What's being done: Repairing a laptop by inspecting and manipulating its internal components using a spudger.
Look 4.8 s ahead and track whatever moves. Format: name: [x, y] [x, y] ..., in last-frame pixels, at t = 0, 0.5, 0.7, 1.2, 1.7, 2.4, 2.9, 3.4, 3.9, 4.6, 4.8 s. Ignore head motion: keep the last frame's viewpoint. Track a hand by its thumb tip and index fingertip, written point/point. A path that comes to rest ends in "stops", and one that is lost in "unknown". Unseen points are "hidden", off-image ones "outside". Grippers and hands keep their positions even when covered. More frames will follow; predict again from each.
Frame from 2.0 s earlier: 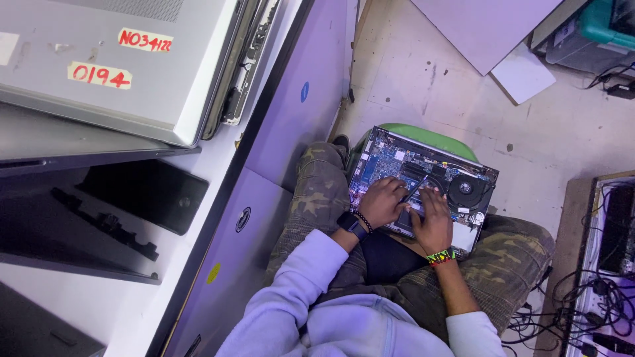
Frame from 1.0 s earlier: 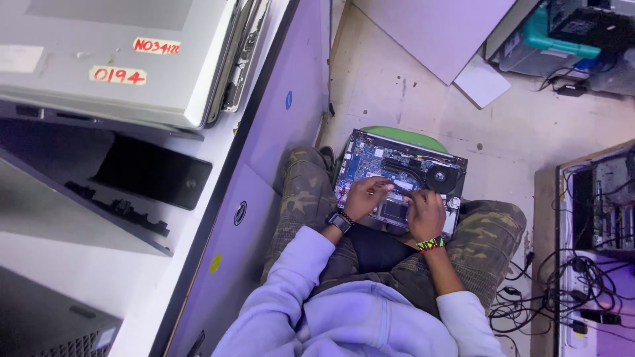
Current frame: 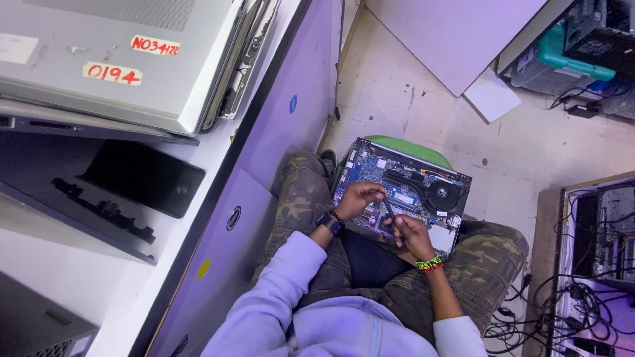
black spudger: [391, 213] [388, 214] [396, 222] [488, 215] [462, 216] stops
left hand: [383, 194]/[386, 189] [389, 198]/[393, 189] [380, 184]/[383, 180] [364, 175]/[367, 170] [359, 179]/[358, 169] [361, 180]/[346, 164] [364, 182]/[347, 166] [361, 183]/[351, 166] [352, 173]/[354, 167] stops
right hand: [397, 218]/[387, 220] [387, 229]/[382, 229] [390, 230]/[386, 230] [471, 206]/[484, 203] [452, 209]/[466, 210] [447, 206]/[462, 208] [450, 202]/[460, 208] [450, 206]/[461, 207] [457, 205]/[465, 204] [458, 205]/[465, 206] [455, 200]/[458, 202]

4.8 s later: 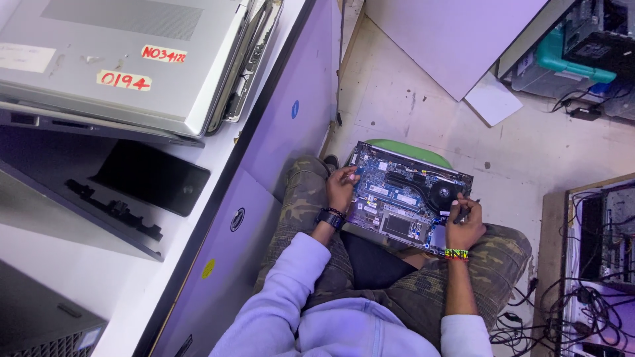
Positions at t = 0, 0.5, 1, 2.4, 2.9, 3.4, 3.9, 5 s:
black spudger: [461, 213] [453, 213] [429, 212] [424, 214] [419, 215] [418, 216] [442, 213] [469, 218]
left hand: [354, 174]/[356, 166] [370, 190]/[376, 180] [380, 202]/[385, 189] [384, 206]/[395, 196] [388, 205]/[392, 200] [390, 207]/[393, 201] [385, 204]/[390, 199] [386, 201]/[394, 195]
right hand: [456, 201]/[459, 203] [457, 200]/[457, 200] [422, 205]/[431, 199] [424, 204]/[427, 200] [413, 208]/[420, 200] [410, 209]/[415, 201] [436, 204]/[431, 199] [459, 211]/[471, 207]

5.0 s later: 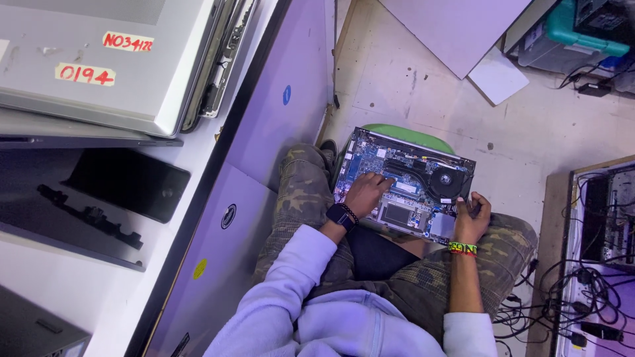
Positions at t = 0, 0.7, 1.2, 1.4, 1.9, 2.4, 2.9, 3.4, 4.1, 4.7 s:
open laptop with exposed motherboard: [404, 184] [407, 178] [408, 173] [408, 171] [409, 168] [408, 171] [411, 176] [408, 179] [406, 184] [406, 187]
black spudger: [470, 205] [466, 202] [484, 192] [482, 187] [424, 193] [428, 192] [425, 195] [467, 193] [493, 215] [481, 206]
left hand: [384, 190]/[392, 184] [377, 173]/[376, 167] [366, 163]/[367, 153] [371, 166]/[372, 156] [390, 180]/[393, 172] [399, 194]/[406, 187] [362, 149]/[364, 153] [346, 165]/[350, 158] [351, 162]/[352, 157] [355, 171]/[351, 162]
right hand: [459, 198]/[473, 194] [469, 198]/[470, 191] [472, 190]/[463, 190] [469, 182]/[460, 185] [422, 179]/[424, 178] [428, 175]/[429, 174] [424, 174]/[429, 178] [466, 177]/[470, 180] [483, 196]/[480, 196] [466, 198]/[482, 197]

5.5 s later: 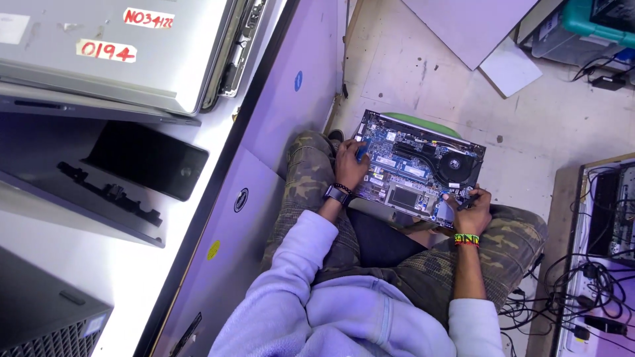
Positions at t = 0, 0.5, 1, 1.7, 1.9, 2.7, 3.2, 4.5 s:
black spudger: [466, 201] [466, 202] [467, 202] [476, 200] [490, 200] [494, 203] [487, 201] [487, 205]
left hand: [367, 156]/[365, 142] [369, 157]/[368, 146] [366, 156]/[365, 144] [376, 167]/[380, 169] [411, 302]/[424, 291] [363, 239]/[368, 237] [352, 227]/[354, 224] [400, 178]/[401, 164]
right hand: [446, 197]/[471, 195] [449, 199]/[472, 196] [448, 200]/[471, 195] [465, 189]/[477, 195] [484, 187]/[490, 188] [472, 195]/[489, 190] [460, 194]/[484, 189] [474, 193]/[487, 200]

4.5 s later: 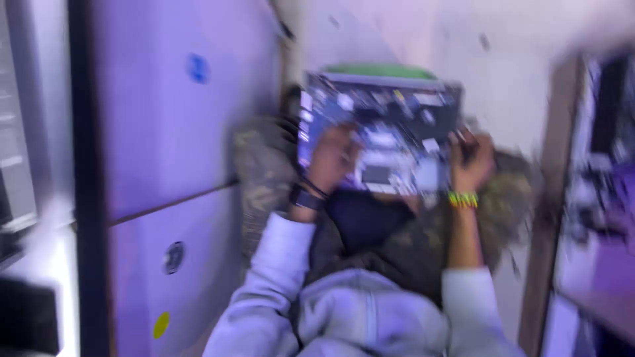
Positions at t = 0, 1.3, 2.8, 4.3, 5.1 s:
black spudger: [466, 149] [417, 162] [462, 152] hidden [471, 156]
left hand: [358, 147]/[356, 129] [373, 120]/[371, 117] [381, 115]/[384, 108] [422, 169]/[427, 150] [422, 199]/[425, 157]
right hand: [450, 137]/[466, 143] [411, 139]/[418, 146] [448, 134]/[458, 137] [457, 154]/[464, 155] [455, 141]/[466, 141]

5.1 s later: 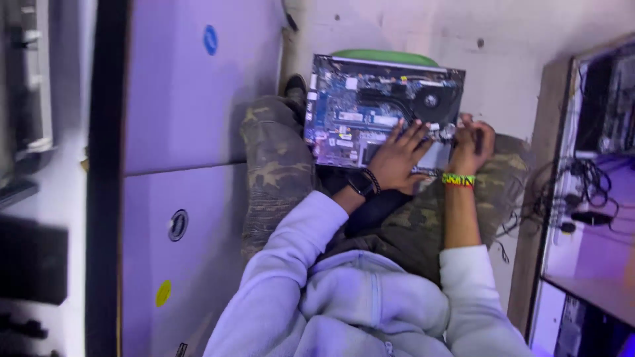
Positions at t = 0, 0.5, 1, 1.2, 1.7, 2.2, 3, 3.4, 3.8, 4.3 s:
black spudger: [477, 140] [469, 127] [477, 115] [476, 115] [476, 120] [479, 117] [480, 118] [482, 114] [515, 118] [500, 126]
left hand: [430, 181]/[434, 139] [414, 151]/[437, 127] [429, 177]/[434, 129] [434, 176]/[434, 128] [420, 163]/[434, 130] [428, 168]/[436, 132] [425, 162]/[441, 145] [421, 157]/[442, 135] [436, 185]/[445, 138] [391, 173]/[405, 158]
right hand: [461, 126]/[473, 126] [455, 109]/[461, 117] [454, 97]/[465, 105] [455, 97]/[466, 104] [454, 100]/[467, 107] [458, 99]/[470, 106] [460, 100]/[469, 105] [469, 101]/[474, 96] [507, 103]/[512, 91] [479, 119]/[473, 119]

